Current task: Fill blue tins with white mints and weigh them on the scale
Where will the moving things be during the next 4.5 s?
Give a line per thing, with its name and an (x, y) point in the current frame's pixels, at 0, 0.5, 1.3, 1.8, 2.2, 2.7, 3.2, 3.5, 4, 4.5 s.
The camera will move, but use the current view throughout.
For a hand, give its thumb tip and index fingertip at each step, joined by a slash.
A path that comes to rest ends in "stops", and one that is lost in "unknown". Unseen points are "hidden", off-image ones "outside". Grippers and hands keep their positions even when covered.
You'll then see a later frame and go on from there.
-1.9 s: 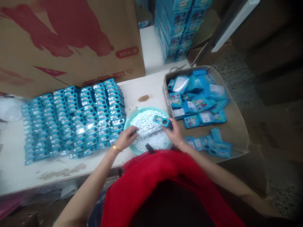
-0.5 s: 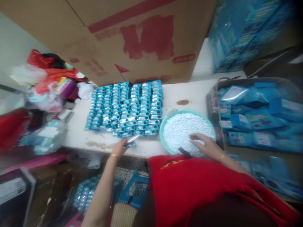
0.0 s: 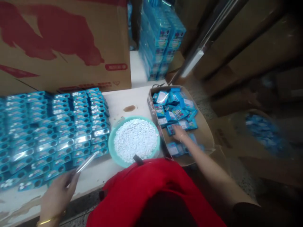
metal scoop: (86, 164) (126, 133) (134, 136) (143, 137) (125, 139) (137, 143) (141, 138) (125, 138) (139, 143) (141, 136)
blue mint tin: (173, 129) (175, 128) (155, 134) (148, 136) (151, 134) (155, 131) (147, 136) (151, 133) (155, 129) (147, 134)
left hand: (77, 175)/(78, 172) (122, 139)/(125, 137) (126, 142)/(128, 138) (134, 140)/(136, 140) (120, 144)/(121, 143) (130, 146)/(131, 143) (134, 142)/(134, 142) (119, 142)/(121, 143) (136, 146)/(136, 143) (137, 139)/(137, 142)
right hand: (174, 134)/(172, 125) (171, 132)/(175, 124) (153, 139)/(153, 132) (150, 141)/(145, 134) (152, 139)/(149, 133) (153, 137)/(154, 130) (150, 141)/(145, 134) (152, 139)/(150, 132) (154, 134)/(155, 128) (151, 140)/(146, 132)

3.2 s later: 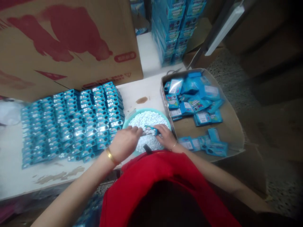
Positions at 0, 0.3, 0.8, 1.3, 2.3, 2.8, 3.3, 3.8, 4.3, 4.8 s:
metal scoop: (146, 132) (134, 130) (149, 135) (146, 130) (149, 135) (148, 128) (140, 133) (149, 135) (144, 133) (141, 128)
blue mint tin: (152, 131) (156, 128) (162, 123) (152, 129) (161, 122) (153, 128) (160, 124) (162, 125) (156, 137) (169, 142)
left hand: (139, 136)/(140, 136) (128, 134)/(130, 134) (145, 137)/(146, 134) (142, 134)/(142, 136) (141, 137)/(142, 134) (141, 132)/(142, 135) (135, 138)/(136, 136) (145, 138)/(146, 135) (141, 142)/(141, 140) (141, 139)/(139, 134)
right hand: (158, 134)/(152, 128) (160, 132)/(158, 125) (162, 128)/(164, 121) (159, 133)/(153, 126) (162, 127)/(163, 120) (158, 132)/(153, 125) (161, 128)/(161, 122) (162, 128)/(165, 121) (159, 137)/(155, 130) (163, 141)/(165, 133)

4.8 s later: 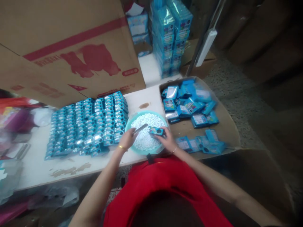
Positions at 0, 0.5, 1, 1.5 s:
metal scoop: (141, 129) (141, 136) stops
blue mint tin: (157, 132) (147, 146) (89, 173) (66, 171)
left hand: (138, 133)/(136, 130) (144, 153)/(144, 142) (85, 184)/(85, 175) (52, 181)/(45, 175)
right hand: (156, 136)/(158, 129) (146, 150)/(145, 142) (92, 176)/(92, 169) (70, 173)/(68, 168)

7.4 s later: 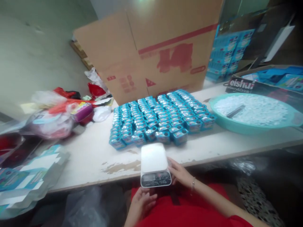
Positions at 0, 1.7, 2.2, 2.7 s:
white digital scale: (155, 165) (152, 162) (144, 164) (145, 165)
right hand: (167, 167)/(166, 157) (161, 160)/(162, 153) (148, 172)/(152, 156) (149, 186)/(154, 155)

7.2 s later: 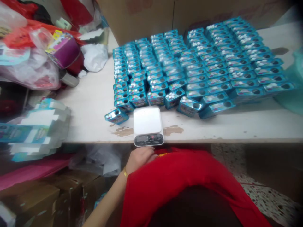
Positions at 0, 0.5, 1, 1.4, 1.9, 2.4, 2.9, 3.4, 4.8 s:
blue mint tin: (116, 116) (116, 116) (116, 116) (115, 116) (116, 115) (141, 112) stops
handful of white mints: hidden hidden (211, 127) (186, 133) (183, 132) (184, 132) (184, 133) (178, 128) hidden
left hand: (155, 156)/(155, 155) (150, 157)/(149, 158) (122, 134)/(121, 133) (118, 119)/(111, 111) (119, 119)/(115, 112) (142, 120)/(139, 107) (113, 119)/(113, 114) (132, 127)/(131, 115) (119, 124)/(117, 117)

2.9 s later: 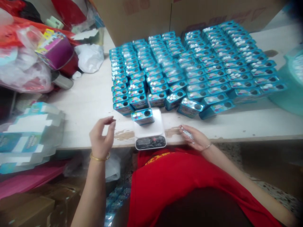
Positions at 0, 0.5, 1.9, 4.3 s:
blue mint tin: (143, 117) (143, 117) (143, 117) (96, 64)
handful of white mints: (187, 134) (183, 130) hidden hidden
left hand: (114, 124)/(114, 118) (135, 131)/(134, 118) (121, 129)/(119, 121) (95, 63)/(95, 60)
right hand: (181, 126)/(180, 128) (175, 121)/(174, 124) (143, 113)/(142, 114) unknown

